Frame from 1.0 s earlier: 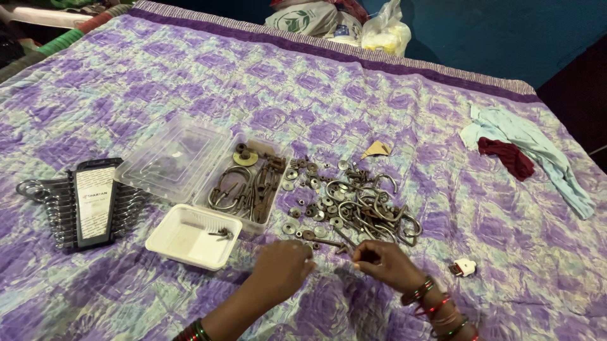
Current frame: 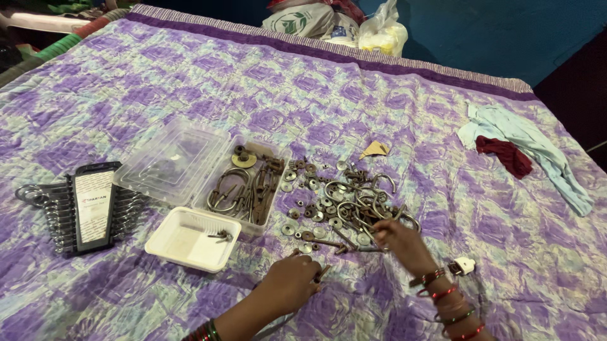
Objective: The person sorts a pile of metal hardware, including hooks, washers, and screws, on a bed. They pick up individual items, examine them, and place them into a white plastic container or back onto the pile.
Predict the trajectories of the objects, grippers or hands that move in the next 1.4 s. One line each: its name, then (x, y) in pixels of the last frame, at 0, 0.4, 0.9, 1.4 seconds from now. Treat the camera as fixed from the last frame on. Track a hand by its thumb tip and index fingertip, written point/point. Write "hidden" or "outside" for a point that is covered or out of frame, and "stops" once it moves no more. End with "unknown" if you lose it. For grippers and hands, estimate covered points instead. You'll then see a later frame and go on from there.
right hand: (382, 232)/(376, 234) (386, 230)/(385, 224) (379, 240)/(374, 228) (378, 231)/(376, 225)

